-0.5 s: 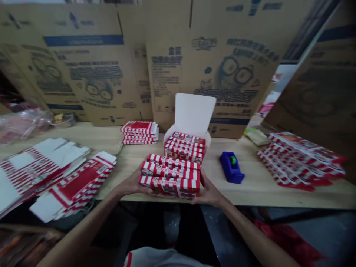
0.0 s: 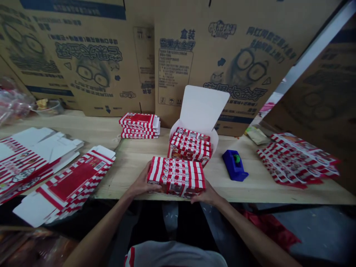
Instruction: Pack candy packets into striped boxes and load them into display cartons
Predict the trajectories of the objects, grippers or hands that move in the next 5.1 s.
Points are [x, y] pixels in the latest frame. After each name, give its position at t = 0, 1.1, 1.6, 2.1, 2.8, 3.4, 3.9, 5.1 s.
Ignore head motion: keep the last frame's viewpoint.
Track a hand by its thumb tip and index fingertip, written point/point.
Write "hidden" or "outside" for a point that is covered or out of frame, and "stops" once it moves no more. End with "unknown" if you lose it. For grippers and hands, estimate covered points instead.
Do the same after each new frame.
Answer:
red and white striped display carton with lid: [192, 145] [192, 145] [191, 148] [191, 153] [195, 153] [195, 153] [195, 152] [191, 156]
bunch of filled striped candy boxes: [176, 177] [181, 175] [213, 183] [239, 122] [197, 127] [198, 127] [193, 131] [193, 139]
left hand: [162, 188]/[157, 160] [158, 186]/[161, 156] [210, 133]/[205, 134] [193, 161]/[196, 142] [196, 164]/[195, 145] [200, 166]/[195, 147] [204, 164]/[196, 147] unknown
right hand: [192, 203]/[194, 167] [193, 191]/[178, 158] [225, 201]/[211, 166] [249, 134]/[248, 98] [204, 126]/[191, 117] [203, 127]/[191, 115] [199, 138]/[189, 119] [215, 139]/[209, 132]

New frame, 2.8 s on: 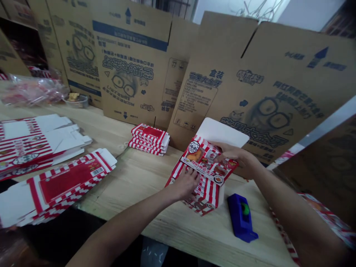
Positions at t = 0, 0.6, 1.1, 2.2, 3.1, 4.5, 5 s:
bunch of filled striped candy boxes: [207, 159] [208, 160] [201, 162] [199, 169] hidden hidden hidden
left hand: [196, 200]/[200, 177] [201, 205]/[199, 180] [205, 206]/[200, 180] unknown
right hand: [215, 161]/[203, 147] [214, 162]/[204, 145] [206, 171]/[199, 147] [224, 179]/[218, 167] [216, 183]/[209, 175] [214, 215]/[205, 201] [211, 219]/[203, 209]

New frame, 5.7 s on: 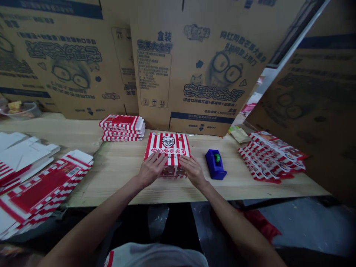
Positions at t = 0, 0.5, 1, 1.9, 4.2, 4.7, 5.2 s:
left hand: [163, 166]/[167, 159] [160, 164]/[168, 157] [161, 163]/[166, 157] [165, 164]/[165, 157] outside outside outside
right hand: [182, 167]/[173, 163] [224, 166]/[222, 170] [224, 175]/[220, 176] [165, 161]/[167, 161] unknown

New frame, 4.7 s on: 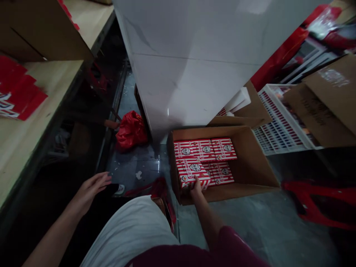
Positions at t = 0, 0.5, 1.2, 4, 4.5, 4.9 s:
left hand: [110, 174]/[110, 174] [111, 175]/[111, 175] [118, 180]/[116, 181] unknown

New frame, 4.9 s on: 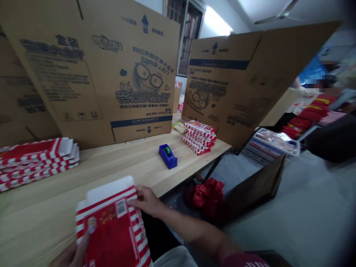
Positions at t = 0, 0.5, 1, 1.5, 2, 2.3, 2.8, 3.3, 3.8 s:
red striped candy box with barcode: [111, 234] [125, 257] outside outside outside [127, 255] [130, 251] [118, 246] outside
right hand: [129, 201]/[135, 195] [134, 206]/[133, 204] [132, 216]/[131, 218] [129, 214]/[131, 214] [165, 170]/[165, 165] [171, 155]/[174, 158] [174, 155]/[177, 157] [171, 165]/[171, 169] [111, 218]/[117, 208]

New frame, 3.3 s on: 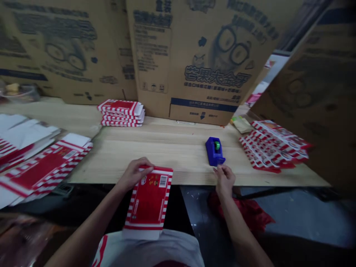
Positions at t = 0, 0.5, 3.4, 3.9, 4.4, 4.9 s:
red striped candy box with barcode: [149, 200] [132, 208] [110, 130] stops
red striped candy box with barcode: [40, 168] [40, 168] [146, 186] [145, 212] [147, 217] [144, 223]
left hand: [154, 168]/[154, 170] [145, 173]/[146, 174] [136, 183]/[138, 168] [136, 190]/[138, 171] [135, 184]/[137, 188] [134, 188]/[136, 189]
right hand: [214, 161]/[212, 165] [150, 176]/[156, 172] [158, 173]/[162, 176] [164, 177]/[164, 170] [163, 180]/[164, 169] [154, 188]/[157, 185]

